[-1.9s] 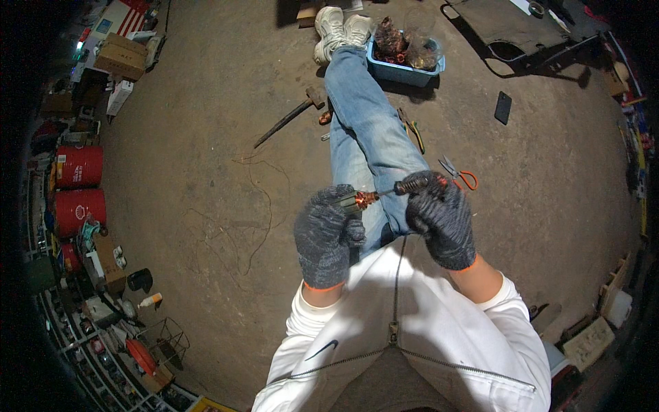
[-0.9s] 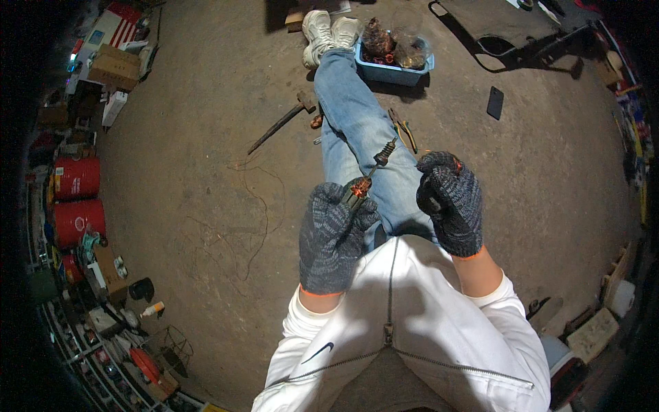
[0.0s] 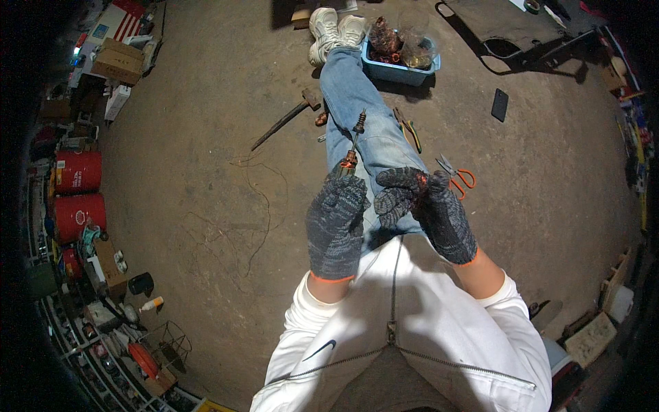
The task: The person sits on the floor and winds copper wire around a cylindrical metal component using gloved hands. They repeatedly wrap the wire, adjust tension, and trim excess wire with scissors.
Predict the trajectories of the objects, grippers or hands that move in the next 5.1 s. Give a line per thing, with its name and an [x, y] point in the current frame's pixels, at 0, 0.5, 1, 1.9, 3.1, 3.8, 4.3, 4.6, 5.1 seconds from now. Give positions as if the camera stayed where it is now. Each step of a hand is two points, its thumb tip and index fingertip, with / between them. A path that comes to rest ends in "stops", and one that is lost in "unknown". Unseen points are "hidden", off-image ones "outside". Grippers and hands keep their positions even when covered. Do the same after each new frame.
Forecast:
metal motor rotor with copper windings: [349, 165] [356, 169] [362, 172] [353, 167] [355, 124] [390, 144] [377, 143] [372, 147] [393, 158]
small coil of copper wire: [422, 180] [418, 186] [424, 191] [436, 173] hidden hidden hidden [481, 152] [482, 152]
left hand: [361, 204]/[363, 187] [381, 212]/[377, 199] [377, 213]/[380, 204] [372, 204]/[360, 178] [355, 135]/[360, 132] [397, 168]/[396, 151] [380, 166]/[379, 146] [377, 169]/[375, 148] [392, 178]/[386, 153]
right hand: [422, 182]/[382, 185] [392, 210]/[381, 200] [393, 211]/[390, 206] [411, 192]/[411, 183] [466, 133]/[458, 143] [475, 137]/[464, 148] [485, 135]/[474, 139] [496, 136]/[475, 138] [493, 140]/[480, 135]

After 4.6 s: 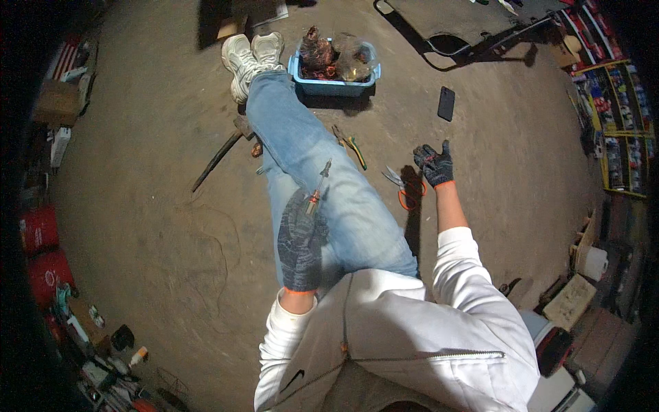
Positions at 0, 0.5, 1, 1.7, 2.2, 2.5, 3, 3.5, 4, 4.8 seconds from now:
metal motor rotor with copper windings: [313, 201] [336, 217] [346, 237] [351, 280] [343, 270] [333, 244] [331, 239] [329, 235] [329, 225] [320, 228]
small coil of copper wire: [429, 159] [433, 172] [426, 192] [404, 247] [406, 240] [402, 242] [393, 240] [409, 236] [425, 204] hidden
left hand: [322, 224]/[316, 202] [339, 240]/[329, 211] [351, 263]/[349, 239] [358, 311]/[327, 266] [341, 298]/[319, 259] [349, 281]/[341, 254] [351, 275]/[348, 261] [348, 266]/[348, 253] [346, 252]/[338, 232] [330, 257]/[327, 238]
right hand: [445, 141]/[422, 144] [444, 156]/[430, 154] [428, 187]/[411, 189] [367, 273]/[361, 260] [375, 261]/[374, 260] [370, 268]/[371, 262] [358, 277]/[363, 255] [376, 259]/[365, 233] [388, 220]/[390, 189] [423, 139]/[434, 134]

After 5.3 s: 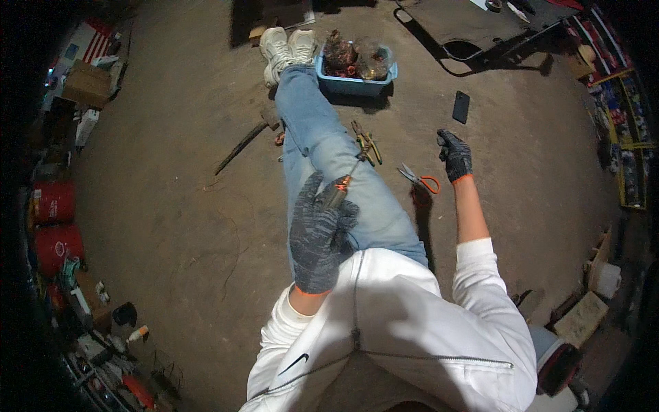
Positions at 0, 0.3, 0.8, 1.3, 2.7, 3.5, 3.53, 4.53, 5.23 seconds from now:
metal motor rotor with copper windings: [341, 187] [358, 199] [374, 220] [379, 225] [373, 225] [375, 234] [375, 235] [388, 222] [377, 219]
small coil of copper wire: hidden [438, 153] [425, 181] [431, 183] [430, 189] [445, 256] [445, 256] [441, 189] [429, 190]
left hand: [343, 213]/[322, 179] [354, 230]/[329, 184] [371, 249]/[348, 206] [365, 252]/[355, 225] [361, 248]/[354, 225] [369, 255]/[361, 229] [369, 254]/[360, 227] [368, 247]/[358, 214] [359, 248]/[343, 225]
right hand: [443, 134]/[438, 135] [414, 158]/[408, 157] [387, 196]/[389, 200] [393, 206]/[393, 200] [385, 220]/[389, 213] [380, 252]/[379, 238] [380, 251]/[378, 237] [400, 211]/[402, 200] [393, 210]/[389, 200]

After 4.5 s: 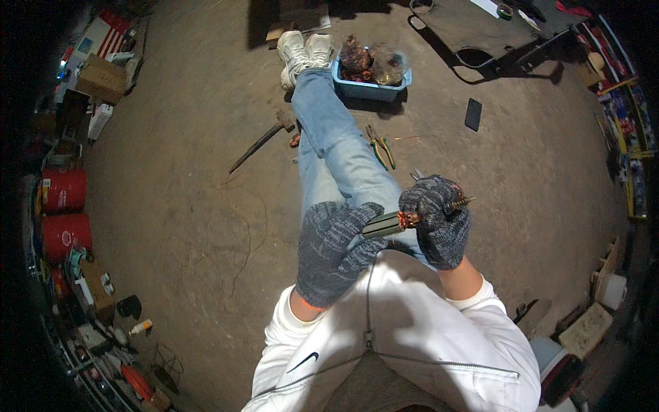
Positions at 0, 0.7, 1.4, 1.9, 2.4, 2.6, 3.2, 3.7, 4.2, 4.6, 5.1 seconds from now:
metal motor rotor with copper windings: [403, 219] [393, 216] [389, 219] [387, 219] [387, 224] [385, 226] [386, 222] [384, 222] [381, 221] [377, 214] [377, 214]
small coil of copper wire: [454, 190] [443, 189] [443, 191] [439, 190] [433, 187] [430, 188] [425, 188] [423, 187] [422, 188] [413, 189] [407, 185]
left hand: [383, 243]/[375, 211] [375, 244]/[360, 221] [368, 245]/[358, 228] [364, 243]/[356, 239] [385, 249]/[377, 226] [378, 247]/[379, 227] [376, 242]/[386, 236] [377, 241]/[388, 245] [374, 240]/[391, 242] [370, 239]/[390, 231] [372, 237]/[384, 234]
right hand: [415, 209]/[417, 200] [408, 207]/[404, 198] [403, 211]/[400, 198] [400, 200]/[399, 203] [393, 207]/[397, 204] [392, 206]/[394, 202] [388, 232]/[382, 197] [384, 234]/[381, 198] [382, 233]/[379, 197] [376, 234]/[375, 199] [380, 217]/[372, 199]

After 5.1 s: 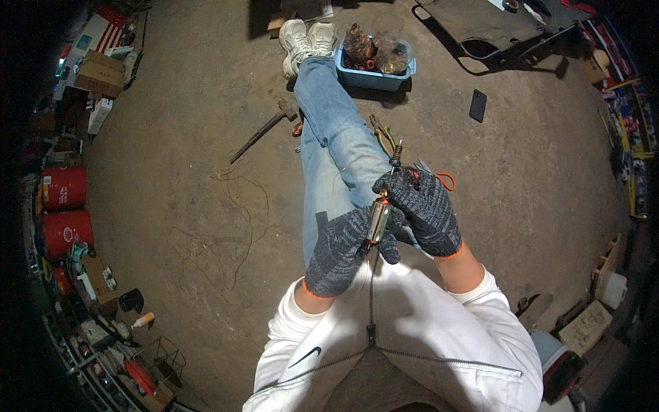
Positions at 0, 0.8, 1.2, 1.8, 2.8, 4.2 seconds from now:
metal motor rotor with copper windings: [383, 204] [362, 194] [330, 186] [330, 186] [344, 198] [376, 215]
small coil of copper wire: [414, 175] [440, 170] [399, 208] [386, 213] [385, 220] [429, 159]
left hand: [378, 228]/[390, 225] [371, 223]/[383, 214] [371, 227]/[355, 200] [368, 223]/[359, 201] [367, 228]/[362, 208] [377, 243]/[376, 236]
right hand: [386, 207]/[378, 188] [397, 185]/[400, 175] [360, 243]/[365, 220] [371, 243]/[365, 228] [367, 251]/[358, 240] [408, 196]/[403, 184]

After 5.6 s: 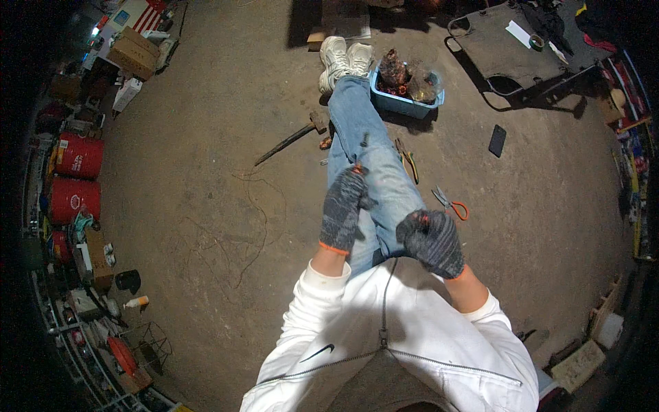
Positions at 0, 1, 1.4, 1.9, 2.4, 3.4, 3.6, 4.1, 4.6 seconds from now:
metal motor rotor with copper windings: [357, 170] [302, 177] [324, 192] [349, 201] [346, 187] [362, 202] [358, 213] [373, 205] [365, 201]
small coil of copper wire: [423, 218] [503, 168] [372, 217] [388, 222] [403, 209] [382, 235] [408, 224] [416, 213] [382, 250]
left hand: [358, 180]/[366, 177] [301, 185]/[318, 174] [310, 191]/[336, 180] [358, 210]/[358, 202] [342, 188]/[356, 180] [364, 211]/[372, 201] [376, 233]/[369, 210] [387, 220]/[381, 203] [377, 208]/[372, 198]
right hand: [400, 236]/[406, 238] [477, 169]/[466, 160] [360, 245]/[349, 232] [374, 256]/[362, 239] [382, 230]/[376, 223] [377, 268]/[366, 257] [382, 262]/[372, 246] [398, 245]/[398, 239] [379, 268]/[373, 260]

